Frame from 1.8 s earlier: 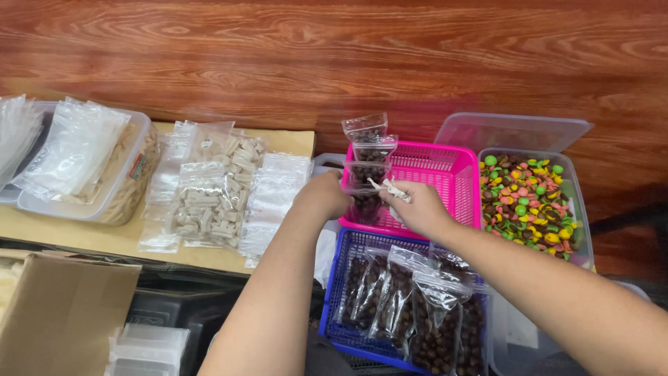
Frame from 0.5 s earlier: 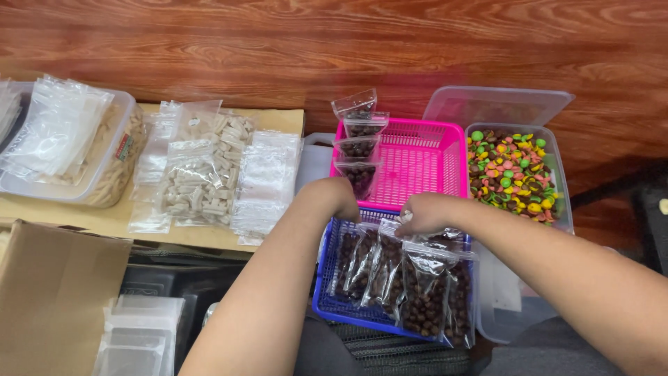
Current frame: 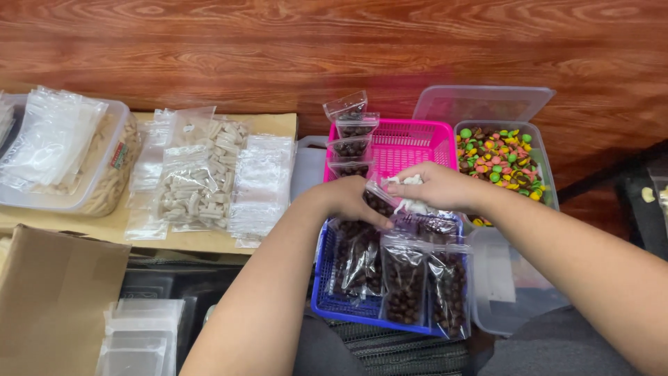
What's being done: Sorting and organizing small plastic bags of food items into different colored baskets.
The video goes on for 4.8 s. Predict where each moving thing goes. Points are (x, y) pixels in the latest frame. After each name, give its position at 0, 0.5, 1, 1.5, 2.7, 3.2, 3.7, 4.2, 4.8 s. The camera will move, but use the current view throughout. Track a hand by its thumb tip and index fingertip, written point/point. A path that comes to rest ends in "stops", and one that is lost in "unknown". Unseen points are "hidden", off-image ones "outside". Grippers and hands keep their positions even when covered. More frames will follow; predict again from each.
crumpled white tissue: (409, 192) (431, 155) (485, 179) (437, 200) (445, 214) (442, 209) (440, 204) (445, 213) (453, 197)
clear bag of chocolate balls: (367, 235) (394, 214) (406, 206) (426, 196) (421, 188) (459, 228) (412, 185) (414, 182) (436, 209)
left hand: (393, 233)/(384, 205) (428, 194)/(426, 186) (428, 175)/(428, 180) (421, 135)/(430, 155) (395, 128)/(419, 150) (448, 161)/(470, 186) (381, 144)/(394, 149) (377, 140)/(401, 136) (423, 140)/(438, 150)
right hand: (391, 187)/(388, 192) (429, 164)/(425, 153) (478, 169)/(477, 183) (454, 219)/(431, 188) (450, 223)/(426, 181) (462, 185)/(474, 201) (428, 234)/(419, 201) (457, 231)/(431, 217) (474, 200)/(438, 173)

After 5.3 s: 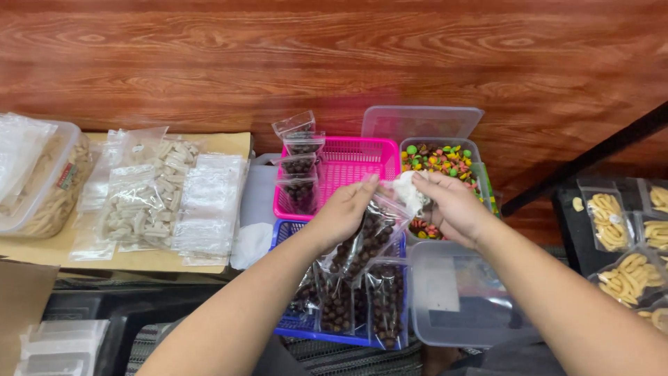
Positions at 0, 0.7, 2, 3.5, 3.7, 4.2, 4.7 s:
crumpled white tissue: (408, 191) (417, 188) (369, 186) (355, 127) (356, 125) (344, 123) (353, 250)
clear bag of chocolate balls: (367, 238) (384, 199) (339, 182) (330, 149) stops
clear bag of chocolate balls: (305, 292) (305, 292) (305, 292) (296, 269) (296, 269) (300, 270) (323, 272)
left hand: (384, 177)/(399, 191) (418, 225)/(383, 166) (348, 205)/(337, 142) (266, 270)/(282, 242) (266, 269)/(281, 241) (275, 268)/(290, 233) (286, 268)/(301, 243)
right hand: (414, 178)/(405, 177) (403, 189)/(400, 195) (352, 197)/(370, 206) (341, 140)/(349, 126) (337, 138)/(350, 118) (329, 122)/(337, 119) (344, 263)/(349, 248)

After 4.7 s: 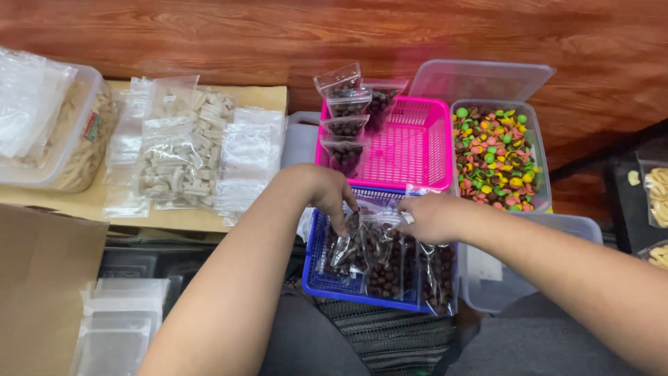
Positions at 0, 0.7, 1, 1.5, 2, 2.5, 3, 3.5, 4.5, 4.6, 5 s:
crumpled white tissue: (407, 216) (424, 191) (460, 156) (428, 162) (479, 121) (419, 168) (449, 164) (489, 134) (449, 179) (450, 177) (458, 161)
clear bag of chocolate balls: (373, 238) (379, 236) (400, 176) (425, 186) (439, 184) (416, 144) (431, 184) (440, 171) (444, 187) (443, 186) (441, 196)
left hand: (346, 232)/(356, 207) (388, 243)/(386, 211) (429, 176)/(420, 141) (438, 188)/(436, 131) (453, 160)/(444, 138) (393, 117)/(391, 114) (430, 135)/(444, 141) (426, 128)/(439, 128) (445, 118)/(447, 113) (438, 121)/(450, 118) (438, 123)/(480, 145)
right hand: (400, 230)/(401, 214) (406, 199)/(406, 204) (440, 139)/(439, 142) (438, 172)/(420, 139) (480, 134)/(485, 96) (416, 207)/(403, 192) (444, 159)/(438, 143) (477, 126)/(481, 122) (443, 153)/(433, 133) (444, 154)/(433, 134) (442, 147)/(444, 140)

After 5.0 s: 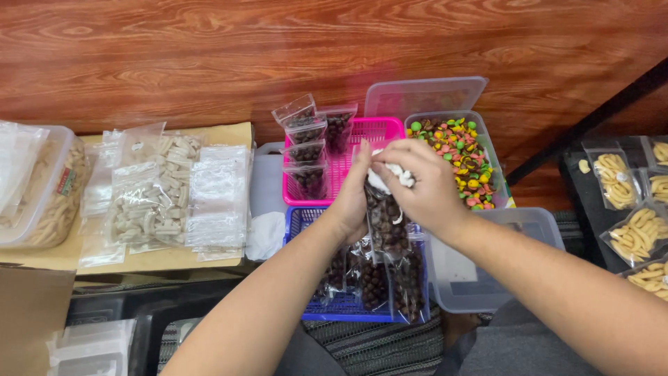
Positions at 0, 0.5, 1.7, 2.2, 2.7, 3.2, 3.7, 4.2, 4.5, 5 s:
crumpled white tissue: (388, 175) (377, 191) (428, 159) (380, 134) (364, 134) (354, 139) (350, 157) (347, 155) (351, 153) (349, 182)
clear bag of chocolate balls: (385, 209) (372, 203) (379, 185) (348, 146) (337, 149) stops
left hand: (369, 143)/(414, 158) (345, 128)/(400, 151) (372, 187)/(348, 165) (332, 241)/(305, 219) (328, 245)/(302, 228) (326, 251)/(302, 232) (318, 250)/(298, 232) (319, 252)/(299, 234) (307, 251)/(298, 234) (295, 233)/(290, 223)
right hand: (372, 164)/(373, 158) (362, 189)/(357, 178) (398, 147)/(398, 150) (364, 124)/(366, 127) (349, 128)/(351, 123) (331, 143)/(343, 132) (331, 168)/(350, 146) (327, 166)/(348, 143) (327, 168)/(354, 138) (336, 205)/(337, 193)

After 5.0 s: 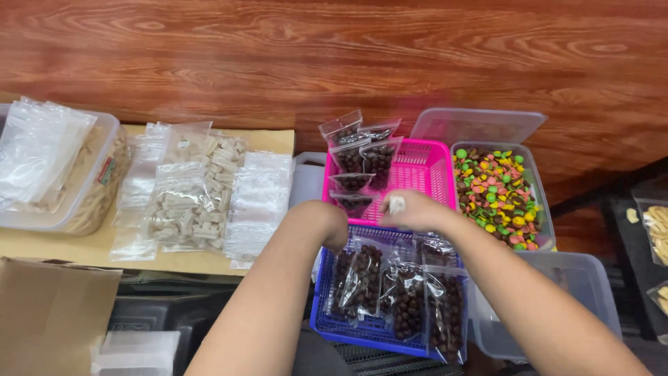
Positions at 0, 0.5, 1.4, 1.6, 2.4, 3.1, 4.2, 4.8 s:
crumpled white tissue: (397, 205) (369, 239) (380, 236) (395, 223) (458, 219) (451, 200) (469, 189) (468, 219)
clear bag of chocolate balls: (364, 279) (368, 290) (374, 290) (367, 280) (409, 258) (414, 246) (446, 226) (455, 225)
left hand: (339, 252)/(332, 239) (345, 246)/(339, 243) (358, 242)/(352, 231) (384, 274)/(374, 219) (445, 240)/(445, 220) (463, 239)/(432, 205) (491, 238)/(448, 208) (472, 248)/(429, 193)
right hand: (381, 227)/(381, 213) (361, 248)/(370, 245) (368, 258)/(376, 238) (380, 245)/(390, 242) (440, 214)/(424, 190) (432, 205)/(421, 218) (448, 188)/(444, 193) (466, 183)/(436, 190)

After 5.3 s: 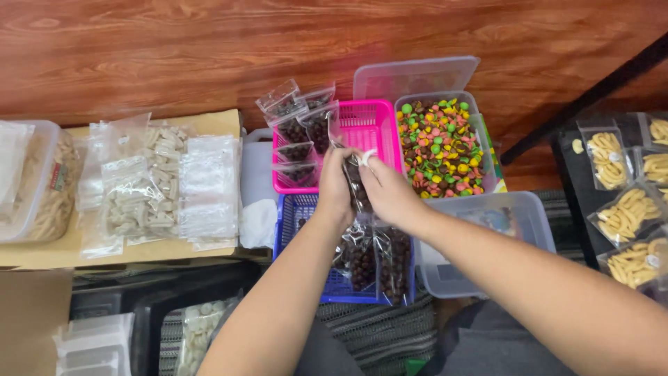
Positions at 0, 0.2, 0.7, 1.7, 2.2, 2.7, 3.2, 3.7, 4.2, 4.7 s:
crumpled white tissue: (366, 158) (351, 176) (327, 177) (353, 164) (390, 161) (359, 115) (333, 125) (349, 121) (369, 207) (369, 206)
clear bag of chocolate balls: (354, 183) (343, 174) (335, 170) (352, 208) (356, 208) (338, 139) (322, 145) stops
clear bag of chocolate balls: (307, 249) (307, 249) (307, 249) (307, 249) (307, 249) (307, 249) (305, 244) (310, 245) (316, 232) (313, 233)
left hand: (351, 148)/(353, 147) (347, 146)/(350, 160) (334, 141)/(338, 149) (347, 171)/(376, 176) (342, 196)/(315, 181) (285, 251)/(251, 240) (283, 260)/(254, 242) (291, 256)/(272, 239) (315, 238)/(295, 220) (324, 224)/(299, 213)
right hand: (359, 169)/(354, 182) (347, 184)/(349, 161) (313, 193)/(322, 150) (350, 173)/(341, 152) (375, 170)/(370, 163) (359, 117)/(348, 113) (334, 129)/(326, 122) (345, 123)/(342, 108) (352, 216)/(356, 215) (365, 221)/(356, 192)

